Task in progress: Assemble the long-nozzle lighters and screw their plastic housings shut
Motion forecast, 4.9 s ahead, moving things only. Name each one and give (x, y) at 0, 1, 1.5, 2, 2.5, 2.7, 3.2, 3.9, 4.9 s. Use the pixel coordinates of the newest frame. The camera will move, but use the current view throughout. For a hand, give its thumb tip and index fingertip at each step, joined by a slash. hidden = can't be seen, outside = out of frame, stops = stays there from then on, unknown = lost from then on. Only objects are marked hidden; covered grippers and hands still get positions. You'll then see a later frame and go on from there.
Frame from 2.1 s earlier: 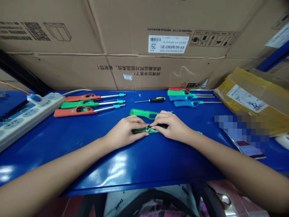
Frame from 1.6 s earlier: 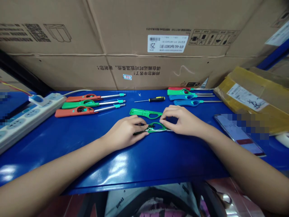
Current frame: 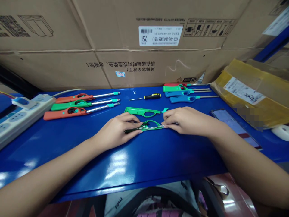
green long-nozzle lighter body: (146, 127) (146, 127) (147, 126) (148, 127) (149, 128) (149, 128) (146, 128) (142, 130) (141, 129)
small teal trigger piece: (165, 110) (165, 110) (165, 110) (165, 110) (165, 110) (165, 110) (163, 107) (144, 123) (144, 122)
left hand: (141, 131)/(145, 127) (141, 132)/(145, 127) (145, 132)/(151, 130) (145, 132)/(149, 131) (144, 133)/(149, 131) (144, 133)/(148, 131) (142, 133)/(143, 124) (142, 126)/(145, 125) (144, 122)/(144, 117)
right hand: (168, 125)/(167, 131) (159, 126)/(163, 127) (154, 128)/(153, 129) (154, 127)/(153, 129) (155, 123)/(152, 121) (169, 107)/(165, 107) (164, 110)/(165, 108) (146, 127)/(145, 123) (148, 127)/(144, 120)

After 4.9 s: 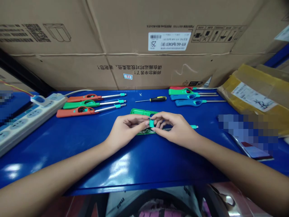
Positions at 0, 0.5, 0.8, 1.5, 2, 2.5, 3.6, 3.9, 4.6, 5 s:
left hand: (151, 124)/(150, 119) (149, 129)/(151, 122) (151, 127)/(152, 118) (149, 134)/(151, 125) (150, 135)/(153, 127) (150, 132)/(152, 124) (150, 125)/(151, 126) (152, 126)/(151, 130) (149, 128)/(149, 126) (148, 127)/(147, 125)
right hand: (154, 129)/(150, 122) (157, 125)/(156, 120) (154, 129)/(151, 125) (157, 130)/(154, 125) (157, 130)/(153, 127) (156, 127)/(156, 127) (153, 127)/(153, 128) (157, 127)/(152, 130) (157, 128)/(156, 122) (160, 133)/(158, 122)

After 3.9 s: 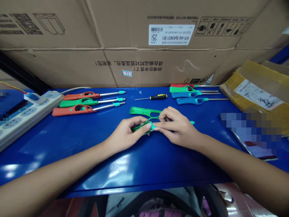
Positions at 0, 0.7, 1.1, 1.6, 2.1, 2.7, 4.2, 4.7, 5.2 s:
left hand: (153, 125)/(152, 129) (149, 127)/(149, 125) (148, 126)/(147, 124) (148, 126)/(149, 120) (148, 126)/(150, 120) (147, 125)/(150, 120) (149, 130)/(151, 122) (147, 130)/(151, 122) (146, 129)/(152, 121)
right hand: (157, 127)/(153, 130) (158, 127)/(156, 121) (161, 133)/(159, 121) (168, 124)/(165, 125) (168, 122)/(165, 123) (164, 121)/(164, 123) (156, 128)/(158, 129) (159, 128)/(156, 126) (160, 125)/(160, 126)

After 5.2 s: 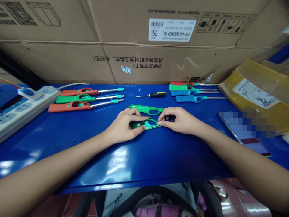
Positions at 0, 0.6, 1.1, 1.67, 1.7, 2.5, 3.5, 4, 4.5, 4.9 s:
green lighter housing cover: (146, 110) (146, 110) (146, 110) (146, 110) (148, 110) (147, 106) (149, 121) (149, 123) (148, 124) (150, 122)
small teal trigger piece: (148, 125) (155, 123) (156, 123) (155, 122) (155, 122) (155, 122) (155, 121) (155, 121) (155, 122) hidden
left hand: (145, 126)/(151, 119) (141, 123)/(150, 119) (141, 123)/(149, 122) (138, 115)/(145, 114) (136, 111)/(144, 111) (132, 107)/(131, 104) (138, 127)/(142, 118) (138, 130)/(141, 123) (137, 131)/(139, 123) (138, 127)/(143, 120)
right hand: (159, 123)/(159, 124) (166, 123)/(167, 124) (165, 122)/(167, 124) (166, 118)/(167, 119) (167, 115)/(167, 117) (169, 110)/(167, 111) (170, 123)/(171, 123) (169, 125)/(171, 124) (167, 125)/(171, 126) (165, 125)/(171, 122)

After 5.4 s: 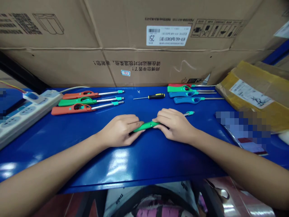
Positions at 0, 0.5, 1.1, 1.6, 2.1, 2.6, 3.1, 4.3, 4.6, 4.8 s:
green long-nozzle lighter body: (148, 127) (147, 120) (149, 124) (150, 124) (149, 119) (147, 118) (149, 120) (150, 122) (151, 119) (153, 119)
green lighter housing cover: (147, 125) (146, 118) (148, 122) (149, 123) (148, 117) (147, 116) (148, 118) (148, 121) (150, 118) (152, 118)
left hand: (144, 130)/(147, 127) (137, 124)/(142, 120) (148, 117)/(149, 126) (147, 129)/(153, 124) (144, 123)/(148, 117) (144, 122)/(146, 115) (145, 126)/(148, 119) (149, 126)/(148, 121) (146, 124)/(149, 122) (145, 126)/(151, 116)
right hand: (154, 125)/(154, 124) (162, 117)/(159, 116) (157, 131)/(151, 116) (155, 128)/(150, 122) (162, 121)/(157, 117) (163, 118)/(164, 119) (160, 123)/(155, 116) (153, 124)/(150, 123) (156, 122)/(154, 121) (158, 121)/(153, 116)

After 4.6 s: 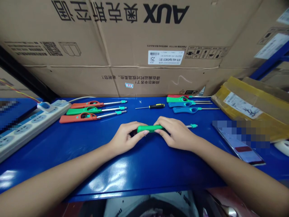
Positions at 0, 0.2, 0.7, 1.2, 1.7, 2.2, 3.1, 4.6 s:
green long-nozzle lighter body: (153, 128) (154, 128) (155, 130) (154, 134) (155, 134) (158, 138) (161, 142) (161, 142)
green lighter housing cover: (151, 127) (153, 127) (154, 129) (153, 133) (154, 132) (158, 136) (160, 141) (160, 141)
small teal trigger piece: hidden hidden hidden (160, 133) (160, 132) (164, 137) (167, 141) (167, 141)
black and yellow screwdriver: (153, 107) (153, 107) (153, 107) (154, 108) (155, 109) (161, 107) (167, 114) (167, 122)
tiny silver screw: (140, 101) (140, 101) (140, 101) (140, 101) (140, 102) (138, 103) (144, 124) (146, 130)
left hand: (148, 132)/(151, 131) (147, 134)/(152, 125) (147, 136)/(150, 127) (146, 138)/(148, 130) (146, 137)/(149, 129) (149, 147)/(152, 133) (144, 126)/(145, 126) (148, 132)/(146, 132)
right hand: (157, 131)/(155, 130) (158, 130)/(154, 125) (156, 133)/(154, 125) (158, 110)/(155, 107) (159, 112)/(156, 109) (164, 107)/(163, 105) (171, 104)/(172, 107) (164, 119)/(169, 119)

